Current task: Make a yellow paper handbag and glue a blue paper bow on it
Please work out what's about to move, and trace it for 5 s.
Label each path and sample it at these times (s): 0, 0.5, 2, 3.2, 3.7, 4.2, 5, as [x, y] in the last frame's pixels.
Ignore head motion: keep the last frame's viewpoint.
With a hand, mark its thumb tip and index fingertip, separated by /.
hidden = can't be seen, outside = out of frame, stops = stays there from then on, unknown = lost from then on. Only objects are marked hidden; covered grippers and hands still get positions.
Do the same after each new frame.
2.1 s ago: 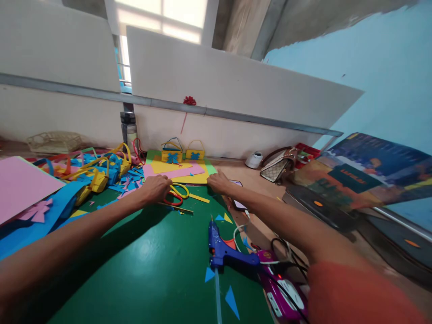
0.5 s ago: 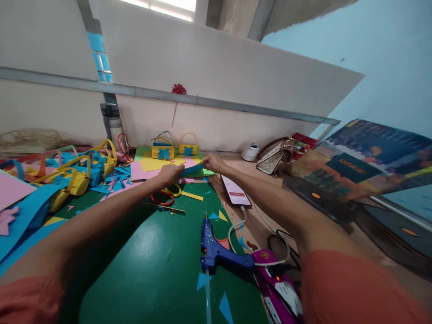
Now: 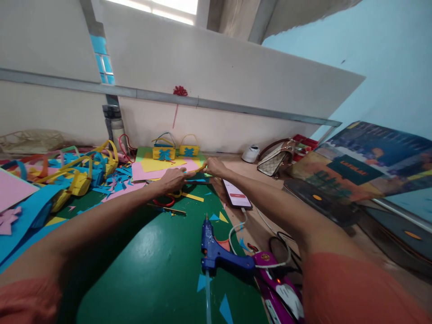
large blue paper sheet: [196, 181] [199, 180] [206, 163] [79, 298] outside outside outside
right hand: [201, 170]/[201, 166] [205, 176]/[205, 171] [243, 133]/[246, 142] outside outside outside [171, 322]/[163, 279]

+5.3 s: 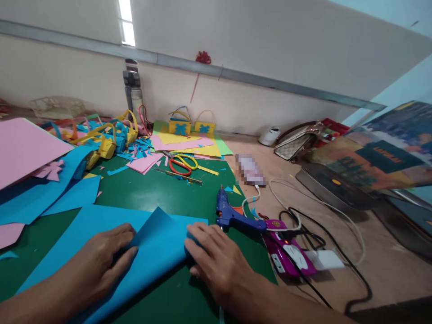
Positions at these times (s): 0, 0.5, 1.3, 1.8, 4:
large blue paper sheet: [140, 254] [134, 256] [133, 250] [128, 245] [127, 257]
left hand: [137, 243]/[130, 262] [131, 242]/[128, 252] unknown
right hand: [190, 266]/[184, 246] [179, 315]/[175, 271] [184, 297]/[176, 249] [179, 296]/[172, 249] [187, 282]/[174, 245]

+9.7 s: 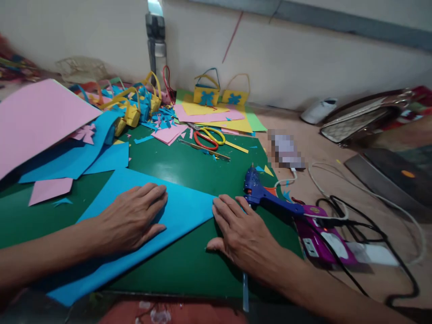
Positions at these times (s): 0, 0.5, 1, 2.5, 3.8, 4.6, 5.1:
large blue paper sheet: [152, 229] [138, 234] [134, 231] [130, 240] [139, 223] [130, 224] [139, 226]
left hand: [164, 222]/[167, 200] [162, 222]/[168, 204] [161, 220]/[171, 200] [157, 210]/[168, 202] [172, 202]/[186, 191] [167, 206]/[168, 178] [160, 209]/[161, 180]
right hand: [202, 239]/[212, 210] [158, 246]/[171, 200] [199, 241]/[211, 203] outside/[138, 255] [225, 189]/[225, 193] [197, 198]/[208, 175] [207, 200]/[220, 180]

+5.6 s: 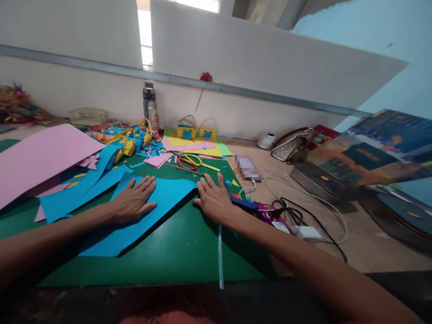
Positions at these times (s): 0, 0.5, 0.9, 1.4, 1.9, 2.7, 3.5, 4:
large blue paper sheet: [135, 216] [139, 216] [133, 213] [142, 205] [138, 205] [145, 202] [146, 209] [150, 210]
left hand: [154, 203]/[156, 185] [159, 205]/[163, 188] [179, 214]/[190, 199] unknown
right hand: [193, 197]/[197, 183] [178, 215]/[178, 197] [193, 205]/[193, 190] [193, 203]/[193, 190] [193, 202]/[193, 192] [193, 201]/[193, 189] [173, 220]/[173, 200] [175, 220]/[175, 199]

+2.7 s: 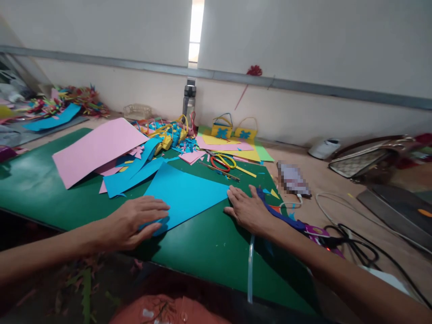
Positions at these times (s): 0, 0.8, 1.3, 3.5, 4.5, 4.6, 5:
large blue paper sheet: [179, 195] [178, 202] [182, 203] [171, 201] [202, 198] [205, 198] [193, 224]
left hand: [152, 227]/[166, 222] [197, 202]/[198, 182] [191, 204]/[192, 182] [141, 253]/[158, 245] unknown
right hand: [225, 204]/[225, 191] [203, 218]/[204, 198] [205, 218]/[206, 198] [210, 209]/[213, 216] [231, 201]/[235, 204] [242, 201]/[244, 205] [236, 231]/[238, 223]

